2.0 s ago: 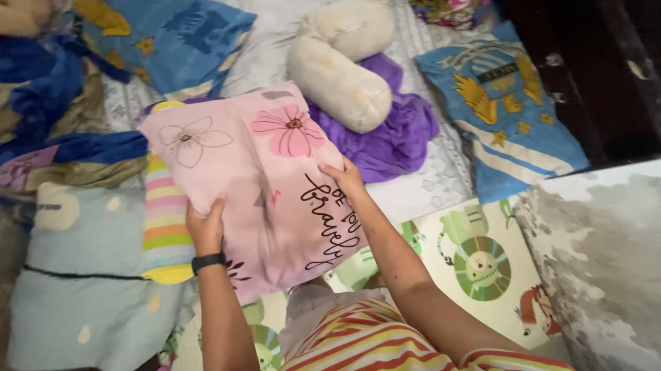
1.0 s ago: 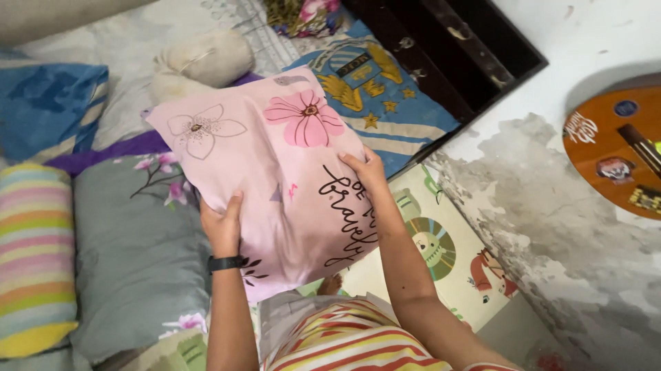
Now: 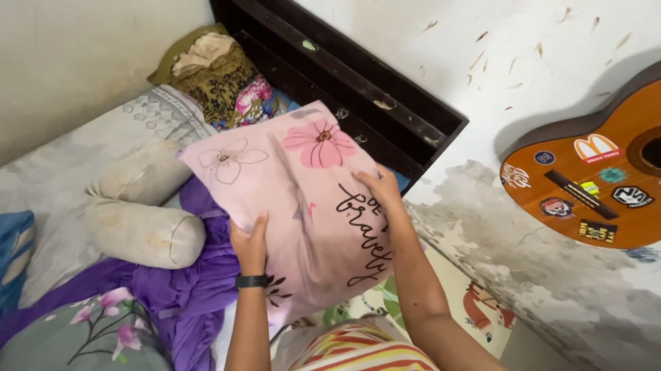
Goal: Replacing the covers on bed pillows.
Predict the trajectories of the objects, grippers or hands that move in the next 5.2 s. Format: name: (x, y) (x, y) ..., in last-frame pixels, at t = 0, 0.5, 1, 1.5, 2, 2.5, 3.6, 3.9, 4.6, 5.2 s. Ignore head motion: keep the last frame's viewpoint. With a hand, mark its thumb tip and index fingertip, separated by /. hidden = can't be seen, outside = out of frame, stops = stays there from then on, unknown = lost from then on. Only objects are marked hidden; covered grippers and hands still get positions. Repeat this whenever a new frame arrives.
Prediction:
pink flower-print pillow with lettering: (302, 206) (316, 189) (340, 178) (348, 193) (333, 191) (335, 194) (317, 160) stops
left hand: (264, 214)/(244, 203) (285, 195)/(263, 187) (315, 179)/(290, 176) (330, 213)/(299, 225) (355, 238)/(343, 252) (354, 249)/(319, 255) (301, 167)/(272, 155) (280, 147)/(252, 134) (244, 126)/(221, 114) (251, 145)/(235, 135)
right hand: (356, 173)/(360, 165) (369, 144)/(371, 139) (382, 122)/(382, 114) (391, 158)/(385, 143) (403, 174)/(410, 174) (403, 179)/(402, 153) (304, 150)/(298, 122) (284, 133)/(275, 105) (249, 128)/(241, 104) (247, 136)/(241, 130)

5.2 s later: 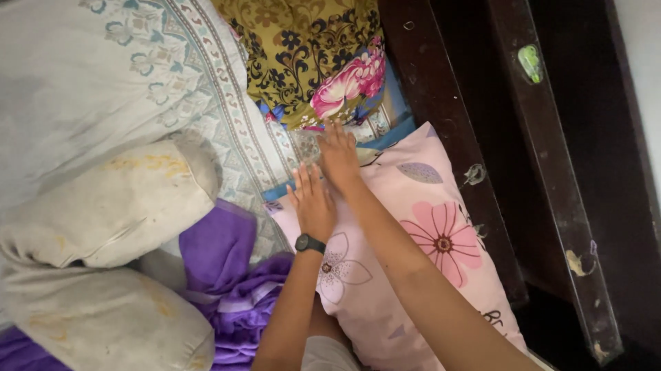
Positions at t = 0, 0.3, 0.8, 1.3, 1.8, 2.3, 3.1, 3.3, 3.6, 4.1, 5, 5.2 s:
pillow in olive floral cover: (308, 46) (308, 46) (311, 41) (313, 30) (303, 59) (299, 62) (311, 133) (313, 140) (333, 166) (355, 202) (374, 219) (369, 218)
left hand: (326, 190)/(312, 165) (334, 203)/(317, 179) (327, 190)/(304, 172) (347, 147)/(329, 133) (314, 156)/(310, 151) (323, 160)/(311, 148) (326, 227)/(322, 205) (322, 237)/(316, 211) (332, 271)/(324, 231) (266, 283)/(276, 295) (337, 298)/(319, 279) (326, 302)/(315, 281)
right hand: (325, 153)/(320, 137) (323, 146)/(321, 130) (331, 152)/(330, 130) (338, 169)/(337, 144) (344, 205)/(365, 169) (342, 195)/(362, 162) (405, 167)/(385, 161) (391, 185)/(379, 180) (404, 256)/(403, 218) (439, 363)/(455, 303) outside/(490, 342) outside/(469, 344)

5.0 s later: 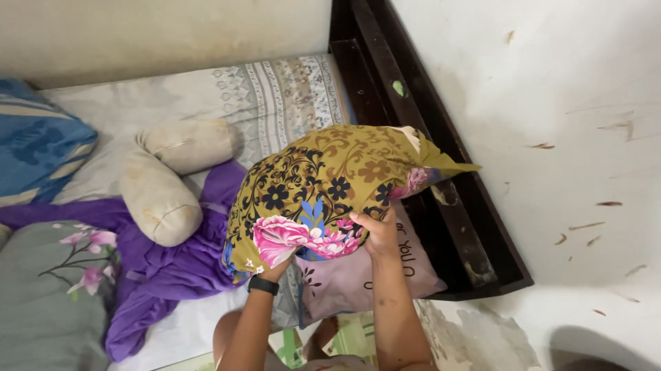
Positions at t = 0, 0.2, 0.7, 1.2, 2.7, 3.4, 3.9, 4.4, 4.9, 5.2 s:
pillow in olive floral cover: (330, 191) (328, 191) (322, 208) (306, 250) (303, 232) (307, 233) (312, 227) (299, 221) stops
left hand: (305, 240)/(293, 225) (297, 242)/(291, 229) (281, 252)/(280, 242) (235, 221)/(252, 218) (266, 253)/(248, 244) (255, 234)/(249, 218) (282, 253)/(248, 236) (321, 270)/(307, 240) (315, 263)/(301, 234) (320, 261)/(302, 233)
right hand: (354, 216)/(359, 192) (347, 219)/(352, 198) (342, 239)/(349, 215) (369, 229)/(373, 219) (348, 239)/(365, 225) (397, 213)/(400, 208) (383, 225)/(398, 212) (330, 244)/(344, 221) (385, 258)/(398, 248) (388, 280)/(392, 288)

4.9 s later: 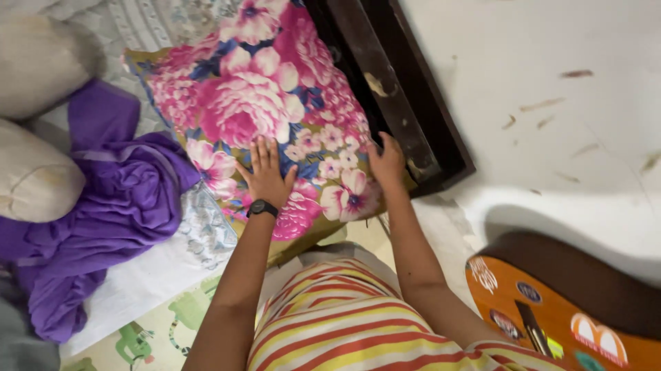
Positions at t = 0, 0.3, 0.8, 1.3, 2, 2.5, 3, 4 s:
pillow in olive floral cover: (268, 118) (272, 125) (275, 134) (296, 121) (303, 135) (308, 154) (302, 148) (294, 96)
left hand: (296, 166)/(272, 139) (301, 163)/(272, 138) (365, 207)/(343, 163) (383, 165)/(380, 155) (361, 171)/(368, 131) (382, 190)/(396, 155) (377, 187)/(387, 154) (338, 202)/(313, 184)
right hand: (367, 143)/(377, 130) (372, 164)/(375, 171) (391, 161)/(377, 163) (358, 178)/(352, 169) (367, 159)/(346, 149) (352, 161)/(337, 144) (371, 149)/(348, 143) (324, 101)/(315, 68)

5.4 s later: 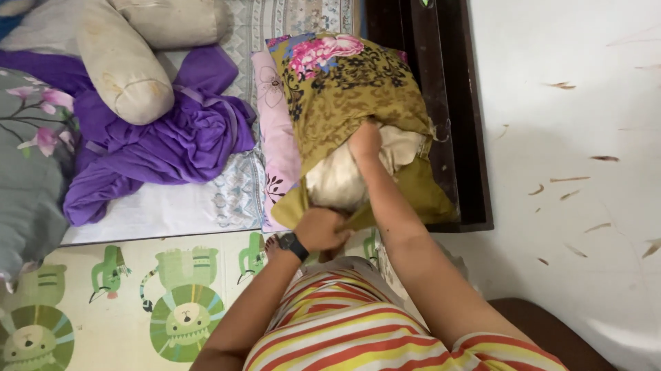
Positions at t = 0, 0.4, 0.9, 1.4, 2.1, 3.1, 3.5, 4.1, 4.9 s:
pillow in olive floral cover: (356, 129) (349, 132) (356, 130) (361, 130) (349, 129) (338, 138) (336, 141) (343, 140) (352, 144)
left hand: (348, 236)/(333, 233) (328, 194)/(313, 179) (321, 172)/(310, 161) (307, 174)/(304, 178) (348, 175)/(346, 170) (374, 205)/(378, 202) (379, 206)/(378, 209) (383, 199)/(388, 196) (341, 179)/(336, 180)
right hand: (358, 128)/(362, 128) (324, 149)/(335, 146) (364, 148)/(367, 145) (415, 156)/(426, 153) (395, 185)/(389, 178) (411, 196)/(412, 196) (411, 198)/(414, 199) (403, 192)/(405, 194) (388, 192)/(388, 188)

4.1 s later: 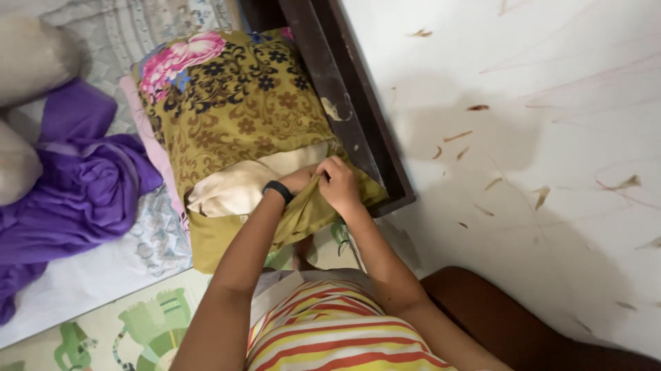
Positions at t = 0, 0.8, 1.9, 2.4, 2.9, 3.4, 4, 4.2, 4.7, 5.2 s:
pillow in olive floral cover: (246, 139) (245, 143) (247, 145) (256, 143) (252, 134) (255, 136) (255, 140) (252, 140) (224, 142) (218, 161)
left hand: (323, 177)/(329, 171) (246, 186)/(242, 189) (223, 196)/(217, 190) (240, 240)/(233, 246) (234, 270)/(236, 278) (250, 271)/(247, 284) (222, 268)/(219, 281) (220, 268)/(216, 277) (247, 191)/(225, 171) (255, 199)/(254, 175)
right hand: (321, 171)/(321, 173) (310, 175)/(309, 170) (207, 169)/(201, 152) (215, 168)/(208, 152) (235, 178)/(228, 162) (237, 178)/(229, 162) (247, 175)/(242, 159) (255, 173)/(251, 157) (272, 169)/(270, 152) (284, 168)/(282, 152)

